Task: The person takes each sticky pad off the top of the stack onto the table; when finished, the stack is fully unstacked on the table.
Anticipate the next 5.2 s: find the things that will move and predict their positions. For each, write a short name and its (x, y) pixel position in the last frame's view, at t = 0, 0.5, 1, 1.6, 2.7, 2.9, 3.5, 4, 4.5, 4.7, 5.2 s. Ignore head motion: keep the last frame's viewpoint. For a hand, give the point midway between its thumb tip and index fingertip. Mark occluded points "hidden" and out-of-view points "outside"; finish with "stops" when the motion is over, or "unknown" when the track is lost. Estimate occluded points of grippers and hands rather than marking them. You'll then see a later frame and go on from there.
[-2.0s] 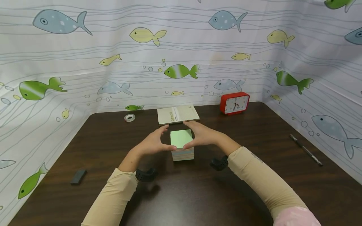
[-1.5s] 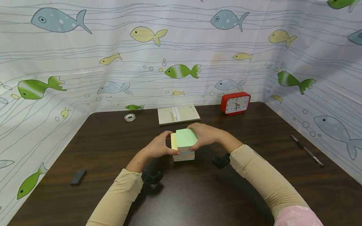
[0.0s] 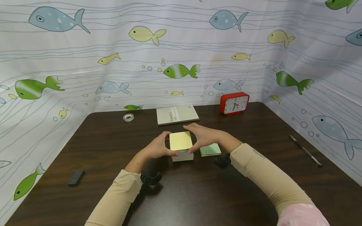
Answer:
yellow sticky pad: (180, 141) (180, 141) (196, 136) (226, 138) (234, 145) stops
yellow sticky pad: hidden hidden (181, 143) (181, 143) (181, 143) (181, 143) (180, 143) (195, 140) (218, 138) (225, 138) (245, 137)
right hand: (183, 139) (181, 144) (197, 139) (227, 139) (209, 134) (196, 137) (178, 146) (194, 142) (217, 140) (224, 139) (246, 139)

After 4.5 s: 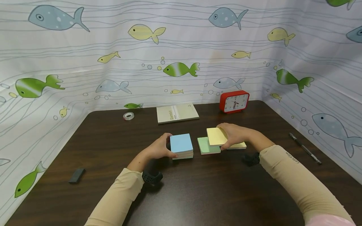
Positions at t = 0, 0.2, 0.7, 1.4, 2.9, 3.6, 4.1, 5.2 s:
yellow sticky pad: (217, 136) (225, 136) (245, 136) (256, 139) stops
blue sticky pad: (181, 143) (181, 143) (181, 143) (181, 143) (186, 142) (183, 173) stops
right hand: (216, 138) (224, 137) (246, 137) (254, 136) (183, 145) (181, 177) (174, 167) (178, 146)

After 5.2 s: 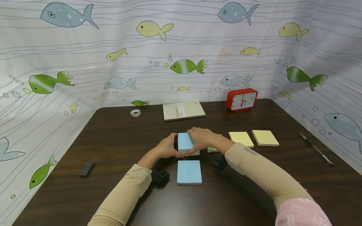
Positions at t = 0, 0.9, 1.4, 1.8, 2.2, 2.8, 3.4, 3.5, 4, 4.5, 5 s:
blue sticky pad: (187, 141) (217, 161) (222, 169) stops
blue sticky pad: hidden (188, 143) (188, 143) (188, 143) (188, 143) (191, 141) (210, 145) (214, 146) (234, 158) (249, 165) (247, 170)
right hand: (184, 144) (214, 165) (215, 163) (202, 145) (186, 142) (189, 144) (208, 147) (211, 149) (232, 161) (246, 165) (226, 155)

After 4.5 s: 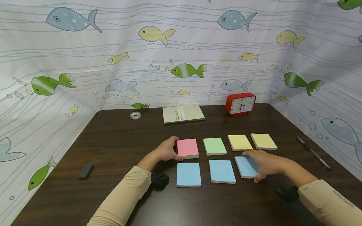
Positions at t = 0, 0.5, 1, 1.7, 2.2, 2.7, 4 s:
pink sticky pad: (188, 148) (188, 148) (188, 148) (185, 147) (196, 144) (217, 146) (277, 162)
right hand: (245, 168) (225, 157) (194, 149) (184, 152) (194, 147) (215, 150) (277, 166)

